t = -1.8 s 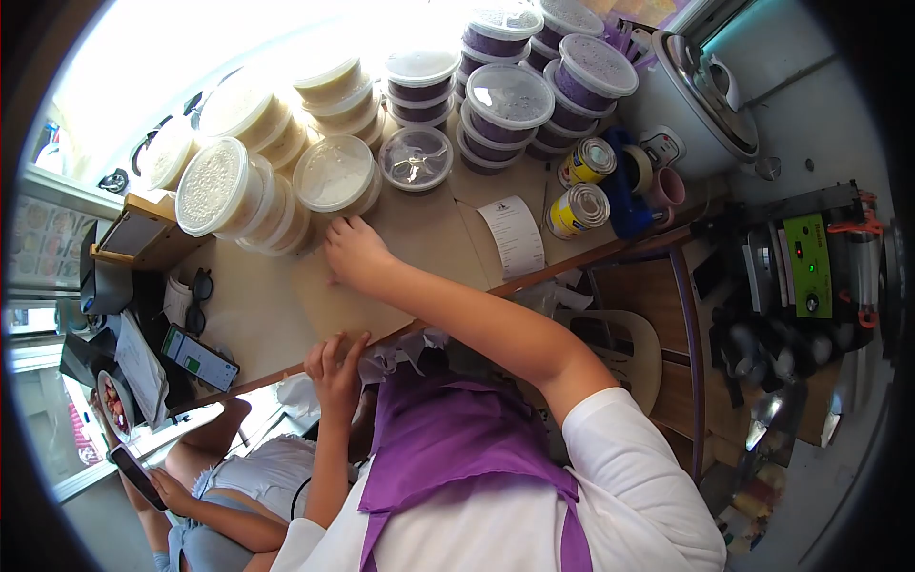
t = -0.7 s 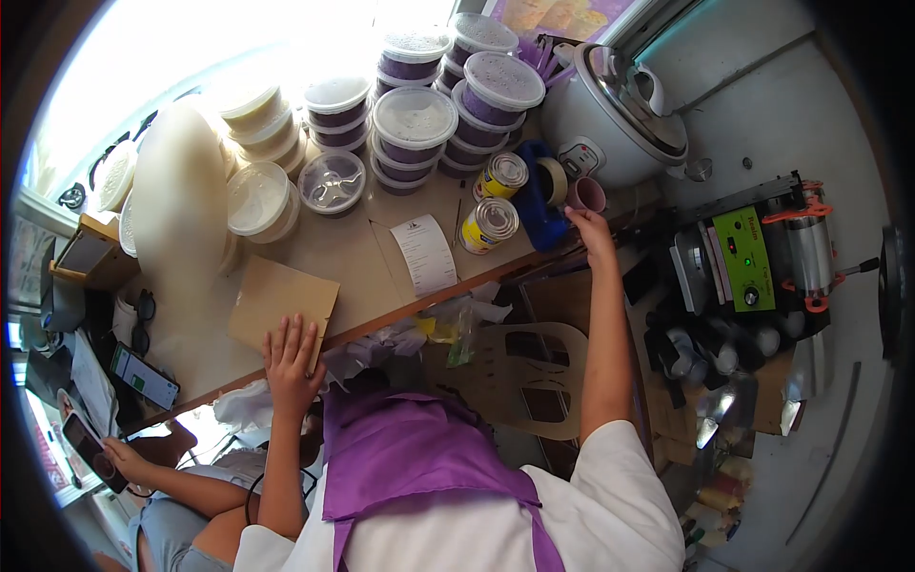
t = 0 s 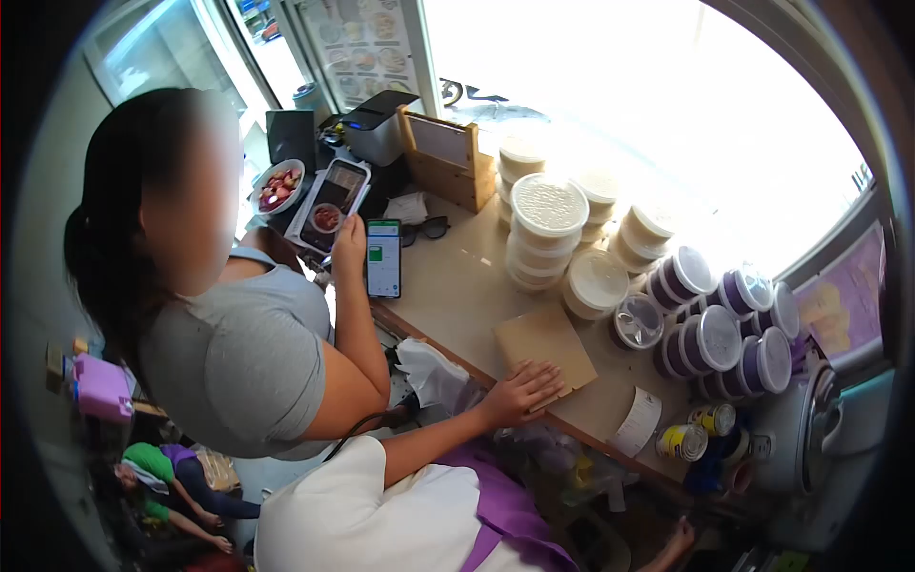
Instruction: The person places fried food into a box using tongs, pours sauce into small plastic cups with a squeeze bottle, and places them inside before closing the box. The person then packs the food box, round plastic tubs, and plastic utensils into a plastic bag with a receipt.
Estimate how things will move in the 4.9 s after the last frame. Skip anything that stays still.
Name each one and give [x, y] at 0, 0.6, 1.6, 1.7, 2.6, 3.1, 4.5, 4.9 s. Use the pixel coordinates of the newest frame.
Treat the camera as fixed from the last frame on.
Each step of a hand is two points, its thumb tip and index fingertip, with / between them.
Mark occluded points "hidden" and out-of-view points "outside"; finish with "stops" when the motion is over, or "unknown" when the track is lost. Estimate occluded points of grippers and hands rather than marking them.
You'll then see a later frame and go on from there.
brown cardboard food box: [545, 352] [540, 352] [545, 353] [546, 351] [537, 342] [520, 341] stops
white plastic carrier bag: hidden hidden hidden hidden hidden hidden [532, 435] [503, 490]
left hand: [543, 406]/[562, 381] [539, 405]/[556, 384] [548, 406]/[565, 388] [550, 408]/[567, 390] [535, 400]/[554, 391] [460, 348]/[490, 331] [405, 507]/[416, 507] [458, 505]/[460, 500]
right hand: [682, 516]/[678, 520] [563, 394]/[562, 396] [565, 395]/[579, 391] [563, 394]/[580, 391] [570, 364]/[581, 355] [493, 457]/[489, 465] [533, 457]/[535, 459] [498, 513]/[502, 510]

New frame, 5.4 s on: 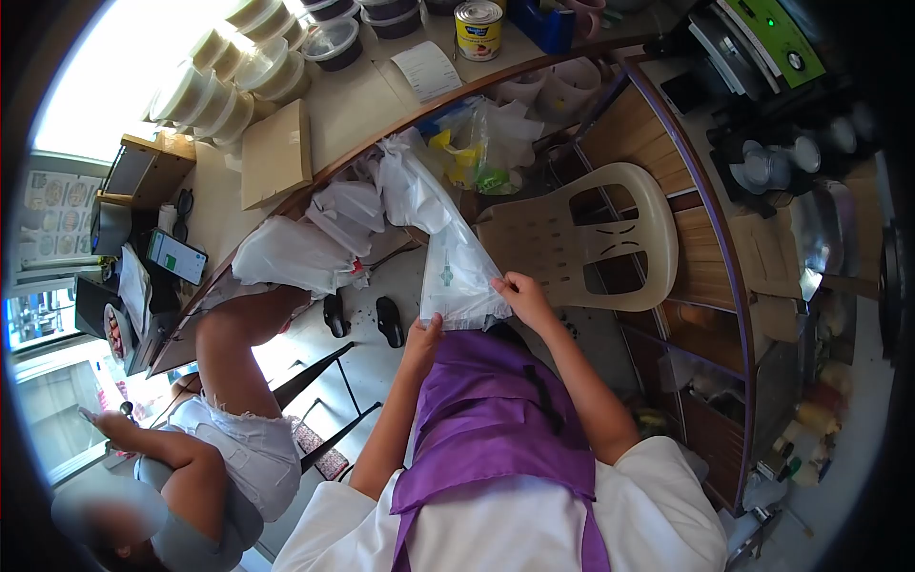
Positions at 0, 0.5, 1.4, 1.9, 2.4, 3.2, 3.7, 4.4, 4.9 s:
white plastic carrier bag: [455, 272] [456, 315] [421, 368] [365, 349] [329, 313] [307, 294] [293, 282] [248, 277] [251, 290]
left hand: [440, 314]/[444, 313] [436, 311]/[460, 315] [425, 389]/[420, 382] [381, 361]/[354, 334] [301, 303]/[302, 298] [326, 296]/[332, 299] [305, 287]/[317, 284] [253, 274]/[200, 245] [226, 299]/[177, 284]
right hand: [493, 283]/[509, 296] [447, 409]/[459, 410] [423, 317]/[422, 306] [397, 306]/[392, 294] [364, 288]/[369, 284] [341, 276]/[347, 275] [309, 276]/[334, 270] [269, 251]/[279, 238] [299, 288]/[272, 254]

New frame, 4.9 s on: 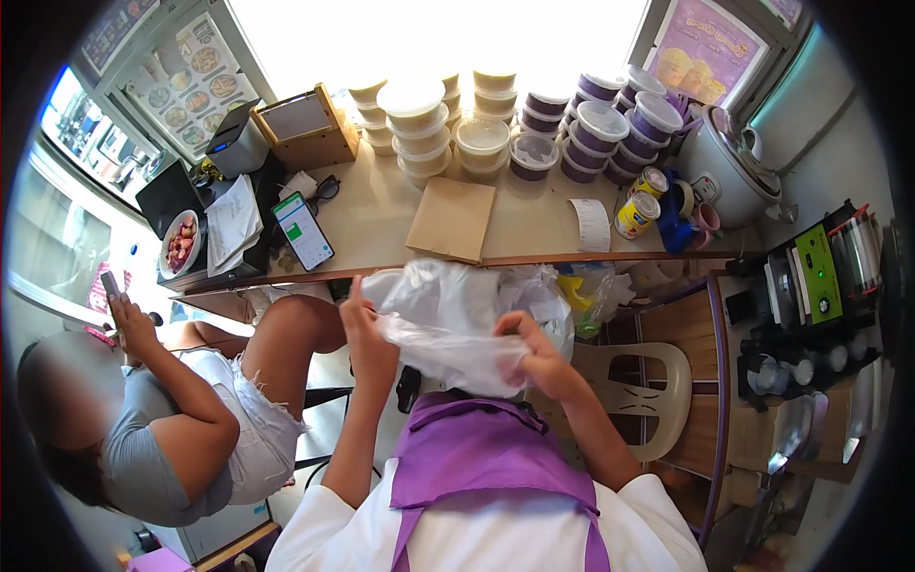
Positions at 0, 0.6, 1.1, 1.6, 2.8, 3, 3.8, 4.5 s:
brown cardboard food box: [452, 220] [452, 220] [452, 220] [452, 220] [452, 220] [452, 220] [452, 214] [495, 239]
white plastic carrier bag: [450, 336] [463, 348] [485, 345] [447, 296] [447, 247] [461, 248] [457, 243] [485, 243]
left hand: [390, 320]/[358, 279] [388, 335]/[375, 307] [402, 378]/[425, 314] [412, 301]/[391, 269] [432, 279]/[394, 256] [447, 291]/[432, 265] [443, 275]/[410, 258] [461, 255]/[449, 230]
right hand: [510, 361]/[499, 326] [533, 339]/[532, 311] [551, 307]/[557, 286] [515, 303]/[508, 303] [509, 243]/[486, 216] [519, 237]/[500, 210] [479, 194]/[482, 180] [519, 219]/[521, 219]

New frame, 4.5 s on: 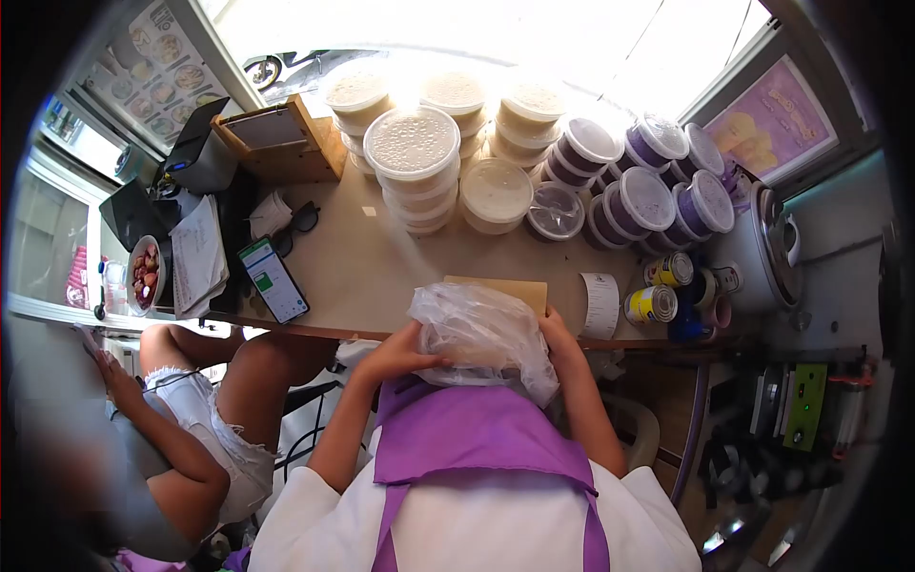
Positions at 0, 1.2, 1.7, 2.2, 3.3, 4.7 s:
brown cardboard food box: [490, 317] [471, 312] [473, 306] [479, 312] stops
white plastic carrier bag: [479, 336] [414, 341] [473, 303] stops
round tub of purple food: [555, 212] [555, 212] [555, 212] [554, 210] [473, 309] [473, 309]
left hand: [449, 365]/[440, 315] [408, 341]/[418, 297] [425, 265]/[427, 257] [419, 299]/[417, 284] [413, 294]/[434, 256] [445, 288]/[447, 240]
right hand: [522, 308]/[524, 297] [497, 307]/[514, 259] [512, 290]/[519, 269] [537, 231]/[562, 213] [509, 315]/[510, 298] [645, 384]/[631, 389]

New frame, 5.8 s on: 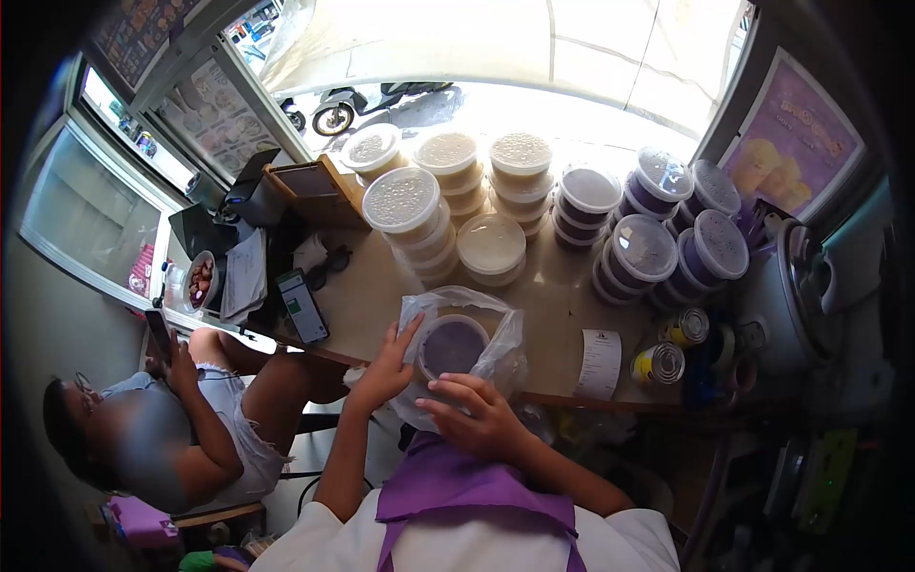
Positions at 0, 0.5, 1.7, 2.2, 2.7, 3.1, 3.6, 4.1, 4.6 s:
white plastic carrier bag: [460, 355] [476, 357] [439, 358] [477, 353] [479, 343] [465, 359] [461, 351] [433, 344] [451, 369]
round tub of purple food: [455, 350] [451, 345] [654, 231] stops
round tub of cream food: [490, 245] [490, 245] [492, 246] [430, 314] [449, 348] stops
left hand: [405, 365]/[421, 315] [407, 355]/[424, 311] [401, 372]/[416, 334] [407, 353]/[419, 321] [388, 329]/[405, 294] [405, 313]/[425, 286] [461, 311]/[471, 293] [417, 311]/[426, 296] [416, 330]/[432, 313]
right hand: [443, 410]/[423, 400] [449, 381]/[455, 338] [479, 272]/[503, 242] [410, 348]/[444, 316] [478, 369]/[532, 327] [682, 465]/[661, 471] [664, 329]/[666, 327] [663, 332]/[663, 330] [685, 405]/[684, 404]

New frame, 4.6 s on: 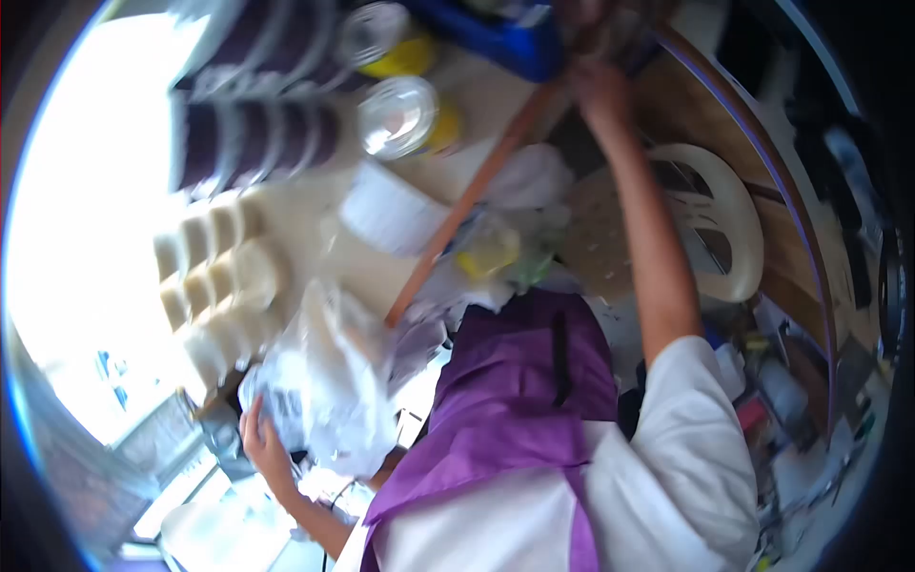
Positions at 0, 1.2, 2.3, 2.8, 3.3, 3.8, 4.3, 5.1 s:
white plastic carrier bag: [326, 386] [277, 405] [347, 374] [352, 368] [288, 413] [247, 454] [254, 447] [213, 465]
white plastic spoon: hidden [237, 397] hidden hidden hidden hidden hidden [223, 440]
white plastic fork: hidden hidden hidden hidden [543, 162] [243, 502] [234, 475] [226, 441]
left hand: [265, 423]/[259, 398] [242, 442]/[212, 413] [287, 450]/[272, 440] [292, 445]/[287, 436] [241, 454]/[217, 432] [225, 454]/[185, 425] [239, 459]/[212, 440] [241, 465]/[213, 444]
right hand: [571, 64]/[571, 62] [264, 348]/[254, 345] [486, 150]/[494, 148] [498, 122]/[503, 119] [573, 146]/[573, 136] [306, 486]/[302, 481] [299, 450]/[285, 404] [211, 490]/[198, 490]

